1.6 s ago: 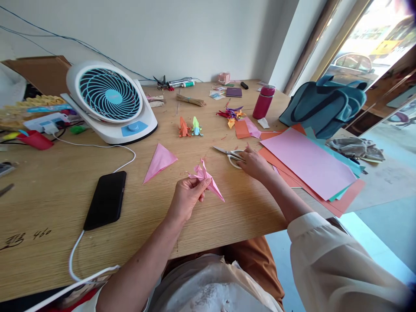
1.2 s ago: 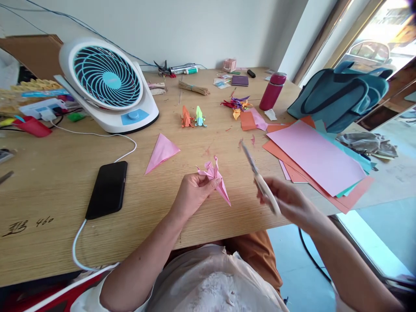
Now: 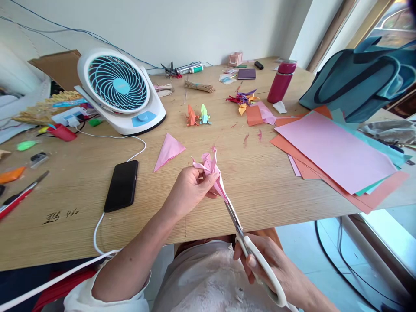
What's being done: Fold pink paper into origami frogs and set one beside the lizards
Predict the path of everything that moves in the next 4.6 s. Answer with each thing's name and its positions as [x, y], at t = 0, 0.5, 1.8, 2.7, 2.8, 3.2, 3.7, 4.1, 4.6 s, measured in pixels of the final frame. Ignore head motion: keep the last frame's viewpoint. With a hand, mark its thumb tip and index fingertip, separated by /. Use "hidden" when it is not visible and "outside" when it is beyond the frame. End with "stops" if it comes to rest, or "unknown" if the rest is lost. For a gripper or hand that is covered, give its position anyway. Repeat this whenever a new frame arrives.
white-handled scissors: [248, 244] [244, 243] [243, 244] [241, 242] [240, 242] [237, 241] [235, 238] stops
left hand: [226, 174]/[219, 182] [224, 175]/[217, 183] [222, 173]/[218, 181] [220, 173]/[215, 186] [220, 174]/[215, 187] [220, 177]/[215, 190] [219, 176]/[215, 195] stops
right hand: [242, 255]/[247, 272] [239, 254]/[242, 270] [240, 255]/[240, 270] [237, 250]/[238, 268] [236, 250]/[238, 267] [234, 250]/[239, 268] [231, 248]/[235, 267] [231, 243]/[232, 263] [231, 243]/[230, 260]

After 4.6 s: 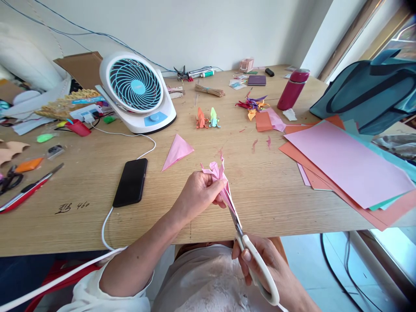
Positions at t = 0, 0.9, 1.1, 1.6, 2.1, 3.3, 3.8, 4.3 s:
right hand: [239, 248]/[236, 265] [238, 250]/[239, 270] [237, 248]/[236, 267] [237, 247]/[237, 265] [239, 248]/[240, 269] [233, 250]/[240, 264] [236, 247]/[240, 268] [237, 247]/[246, 271]

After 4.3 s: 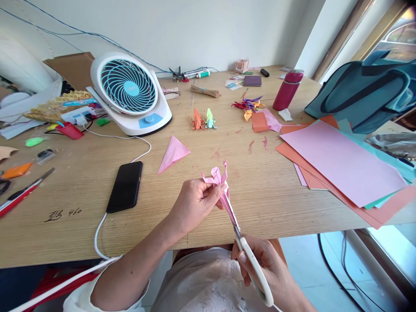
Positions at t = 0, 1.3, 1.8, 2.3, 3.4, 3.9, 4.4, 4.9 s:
pink origami figure: [221, 183] [215, 174] [236, 184] [233, 190] [246, 220] [246, 215] stops
white-handled scissors: [242, 244] [287, 182] [290, 179] stops
left hand: [228, 186]/[224, 202] [221, 171]/[217, 180] [245, 183]/[234, 189] [245, 190]/[233, 196] [247, 223]/[253, 225] [245, 220]/[251, 224] [240, 226]/[250, 224] [240, 223]/[250, 224]
right hand: [235, 252]/[245, 276] [286, 189]/[293, 189] [281, 202]/[270, 200] [236, 281]/[220, 271] [254, 238]/[245, 232] [250, 240]/[244, 233] [254, 241]/[246, 232] [255, 235]/[250, 235]

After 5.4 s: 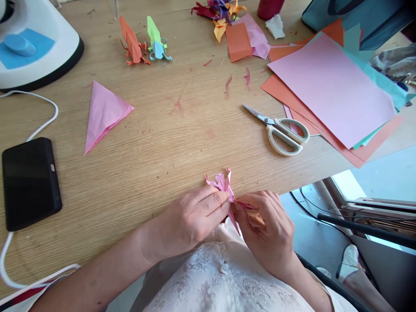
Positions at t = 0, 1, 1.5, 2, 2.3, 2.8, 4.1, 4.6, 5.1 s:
left hand: [224, 215]/[235, 203] [219, 213]/[234, 203] [216, 214]/[234, 203] [215, 211]/[236, 200] [218, 211]/[236, 201] [224, 214]/[238, 202] [221, 209]/[240, 196] [221, 209]/[241, 200] [224, 210]/[244, 199]
right hand: [240, 205]/[239, 208] [246, 192]/[239, 195] [245, 198]/[237, 196] [254, 198]/[239, 192] [253, 200]/[237, 188] [249, 192]/[241, 193] [247, 196]/[253, 201] [251, 198]/[255, 204] [260, 190]/[260, 195]

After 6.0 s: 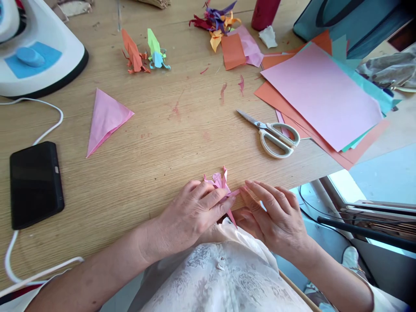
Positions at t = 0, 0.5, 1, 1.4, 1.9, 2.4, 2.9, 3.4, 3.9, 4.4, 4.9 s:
pink origami figure: [224, 188] [226, 192] [225, 199] [224, 202] [225, 211] [225, 211] [228, 194] [222, 188] [224, 197] [231, 193] [244, 191]
left hand: [220, 211]/[238, 198] [219, 210]/[241, 198] [217, 207]/[235, 201] [214, 210]/[230, 208] [217, 217]/[228, 217] [220, 216]/[230, 221] [220, 196]/[229, 204] [224, 191]/[222, 187] [233, 204]/[211, 196] [231, 191]/[223, 193] [223, 204]/[238, 205]
right hand: [244, 210]/[242, 193] [244, 206]/[244, 187] [250, 211]/[243, 204] [249, 217]/[252, 225] [230, 224]/[230, 221] [227, 218]/[230, 219] [226, 199]/[231, 191] [225, 204]/[227, 195] [242, 204]/[233, 200] [226, 210]/[226, 200] [237, 187]/[237, 193]

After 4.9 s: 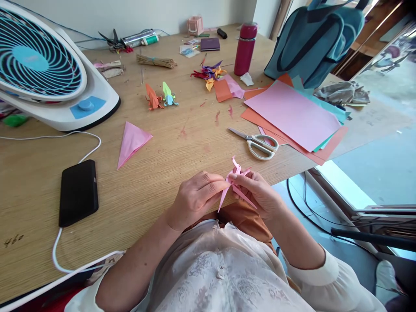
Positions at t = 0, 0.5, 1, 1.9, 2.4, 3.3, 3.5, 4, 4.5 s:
pink origami figure: [235, 179] [236, 180] [236, 179] [232, 179] [233, 180] [229, 178] [230, 178] [212, 170] [205, 170]
left hand: [221, 190]/[231, 187] [222, 192]/[229, 191] [223, 186]/[223, 189] [223, 184]/[220, 188] [222, 182]/[216, 188] [221, 184]/[218, 191] [223, 184]/[220, 189] [212, 177]/[209, 183] [209, 180]/[208, 184]
right hand: [229, 175]/[231, 183] [228, 180]/[230, 187] [228, 179]/[233, 186] [222, 184]/[229, 187] [220, 188]/[229, 188] [223, 185]/[227, 182] [224, 185]/[227, 183] [219, 176]/[216, 175] [216, 184]/[216, 185]

